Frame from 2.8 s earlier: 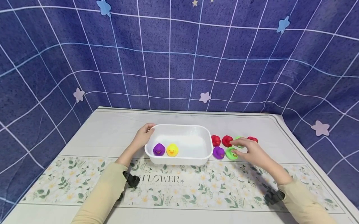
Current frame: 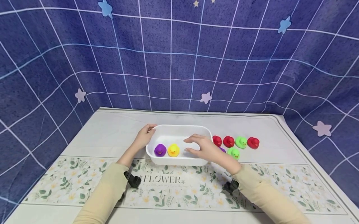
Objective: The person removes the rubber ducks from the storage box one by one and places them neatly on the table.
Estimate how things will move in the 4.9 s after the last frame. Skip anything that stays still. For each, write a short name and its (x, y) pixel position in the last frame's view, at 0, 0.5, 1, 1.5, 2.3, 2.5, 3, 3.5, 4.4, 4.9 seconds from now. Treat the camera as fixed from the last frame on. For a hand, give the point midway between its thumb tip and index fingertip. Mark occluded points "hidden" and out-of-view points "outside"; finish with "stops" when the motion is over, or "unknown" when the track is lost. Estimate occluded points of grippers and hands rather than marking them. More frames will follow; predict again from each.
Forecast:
yellow rubber duck: (174, 150) (174, 150) (174, 150) (174, 151) (174, 150) (174, 150) (174, 150) (176, 149) (183, 147) (189, 146)
right hand: (181, 146) (173, 145) (169, 146) (168, 150) (169, 150) (169, 150) (170, 150) (171, 148) (178, 146) (184, 146)

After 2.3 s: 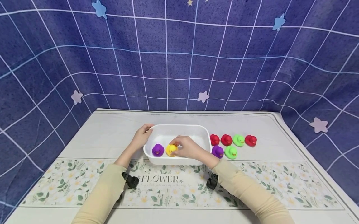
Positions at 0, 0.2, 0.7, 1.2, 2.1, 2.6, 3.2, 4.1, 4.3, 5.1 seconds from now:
yellow rubber duck: (172, 150) (172, 150) (172, 150) (173, 149) (180, 146) (186, 146) (195, 144) (205, 144) (208, 143) (219, 144)
right hand: (167, 150) (167, 150) (167, 149) (169, 147) (175, 146) (181, 146) (190, 144) (201, 144) (204, 143) (215, 145)

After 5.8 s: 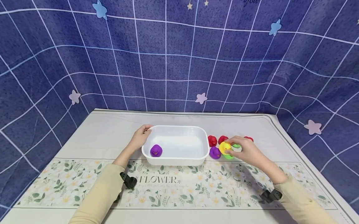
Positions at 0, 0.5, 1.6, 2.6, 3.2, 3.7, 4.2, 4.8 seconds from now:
yellow rubber duck: (225, 147) (231, 148) (240, 149) (242, 153) stops
right hand: (221, 148) (227, 148) (237, 149) (238, 152) (239, 153) (238, 151) (231, 145) (216, 141)

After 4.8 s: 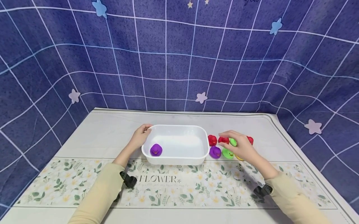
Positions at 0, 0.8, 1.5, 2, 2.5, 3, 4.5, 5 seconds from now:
right hand: (216, 141) (195, 140) (180, 141) (168, 144) (158, 146) (153, 147) stops

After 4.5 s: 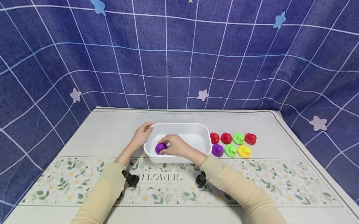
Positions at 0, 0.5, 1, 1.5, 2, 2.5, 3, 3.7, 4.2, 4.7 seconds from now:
purple rubber duck: (161, 149) (162, 148) (167, 147) (176, 146) (185, 142) (199, 137) (208, 138) (218, 140) (226, 143) (232, 144)
right hand: (155, 149) (156, 147) (161, 147) (172, 145) (181, 141) (196, 136) (205, 137) (216, 139) (225, 142) (230, 143)

